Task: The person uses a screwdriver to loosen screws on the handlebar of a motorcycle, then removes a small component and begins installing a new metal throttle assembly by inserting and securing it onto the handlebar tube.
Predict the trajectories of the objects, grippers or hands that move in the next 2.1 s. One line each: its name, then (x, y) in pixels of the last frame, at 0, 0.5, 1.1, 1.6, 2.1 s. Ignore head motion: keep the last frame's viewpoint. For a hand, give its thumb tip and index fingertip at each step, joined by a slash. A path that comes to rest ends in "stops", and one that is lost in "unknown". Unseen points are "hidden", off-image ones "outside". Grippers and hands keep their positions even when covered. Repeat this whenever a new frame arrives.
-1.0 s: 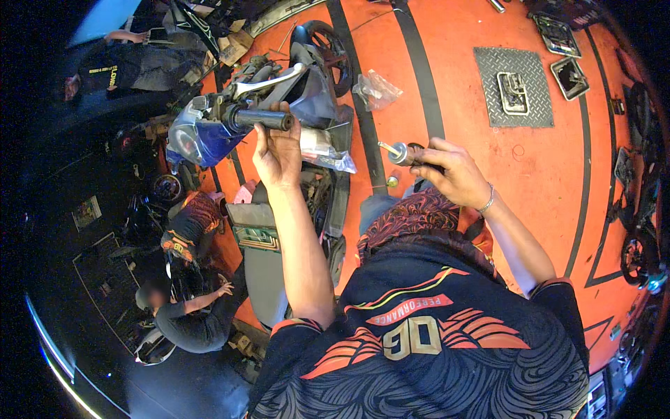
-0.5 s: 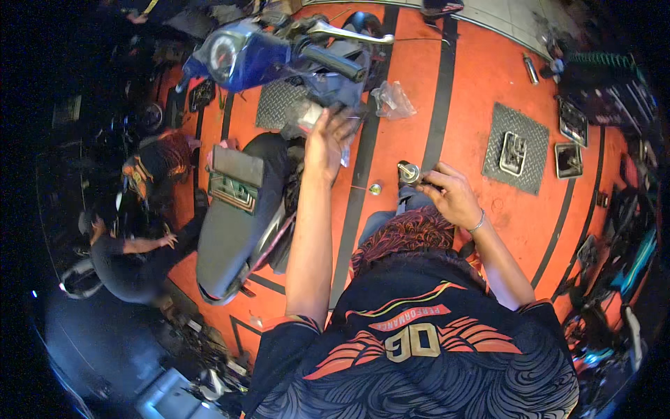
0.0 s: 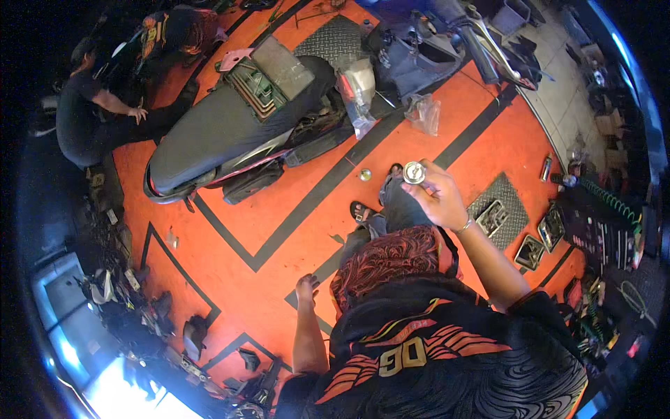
metal bar-end weight with bolt: (415, 173) (393, 138) (385, 122) (379, 112) (378, 102)
left hand: (308, 275)/(311, 273) (370, 303)/(372, 299) (391, 297)/(395, 296) (389, 286)/(392, 286) (388, 290)/(392, 289)
right hand: (405, 189)/(404, 182) (394, 147)/(396, 148) (385, 113)/(387, 116) (382, 119)/(385, 119) (380, 110)/(384, 109)

